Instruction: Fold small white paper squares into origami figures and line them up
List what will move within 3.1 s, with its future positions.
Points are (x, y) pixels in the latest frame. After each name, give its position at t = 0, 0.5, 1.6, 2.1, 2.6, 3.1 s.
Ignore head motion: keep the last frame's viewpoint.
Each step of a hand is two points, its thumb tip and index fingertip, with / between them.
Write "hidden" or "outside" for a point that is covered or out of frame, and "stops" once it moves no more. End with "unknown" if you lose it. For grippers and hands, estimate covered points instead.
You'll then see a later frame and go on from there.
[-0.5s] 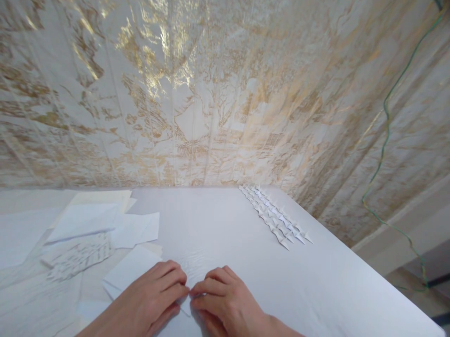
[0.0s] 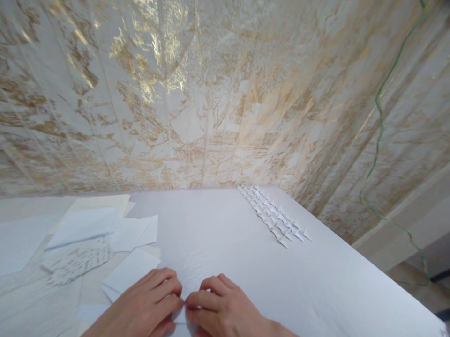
small white origami paper: (181, 313) (181, 320) (180, 322) (182, 323) (179, 319) (179, 320)
left hand: (167, 316)/(178, 319) (178, 310)/(171, 327) (176, 305)/(177, 316) (176, 305)/(177, 317) (177, 300)/(178, 315) (171, 304)/(180, 309)
right hand: (188, 331)/(189, 319) outside/(194, 334) outside outside outside outside

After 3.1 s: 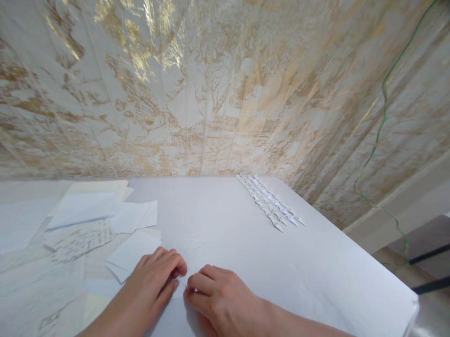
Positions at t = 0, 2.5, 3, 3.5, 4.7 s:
small white origami paper: (181, 292) (188, 289) (189, 286) (190, 282) (190, 299)
right hand: (193, 316)/(190, 311) (200, 281)/(198, 287) (198, 283)/(196, 285) (197, 287)/(187, 267) (204, 297)/(197, 301)

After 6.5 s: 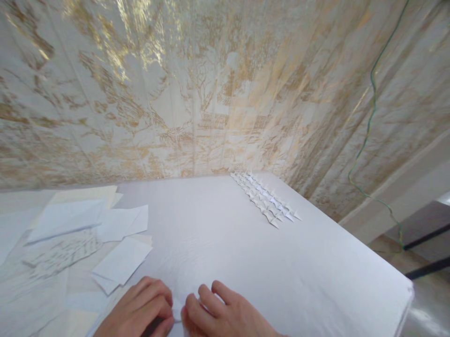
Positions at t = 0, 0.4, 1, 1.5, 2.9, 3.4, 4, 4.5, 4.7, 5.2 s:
small white origami paper: (177, 314) (177, 316) (177, 315) (175, 313) (178, 289) (156, 277) (152, 282) (154, 278) (157, 281) (161, 285)
right hand: (185, 326)/(187, 309) outside/(193, 333) outside/(190, 332) (176, 335)/(184, 330) (184, 292)/(183, 298) (164, 276)/(167, 289) (162, 281)/(169, 289) (162, 274)/(162, 283) (155, 281)/(159, 278) (172, 283)/(169, 281)

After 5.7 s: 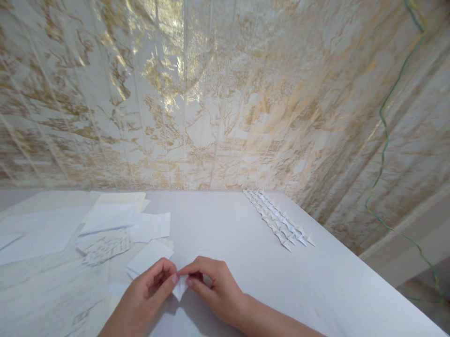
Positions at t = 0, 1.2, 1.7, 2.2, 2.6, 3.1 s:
small white origami paper: (180, 286) (187, 284) (190, 284) (194, 280) stops
left hand: (181, 270)/(174, 288) (179, 291)/(189, 292) (182, 291)/(188, 294) (189, 273)/(191, 282) (190, 271)/(190, 280) (188, 265)/(189, 279)
right hand: (188, 281)/(176, 281) (194, 288)/(187, 286) (196, 281)/(196, 287) (206, 271)/(198, 278) (197, 274)/(197, 275) (196, 271)/(196, 275)

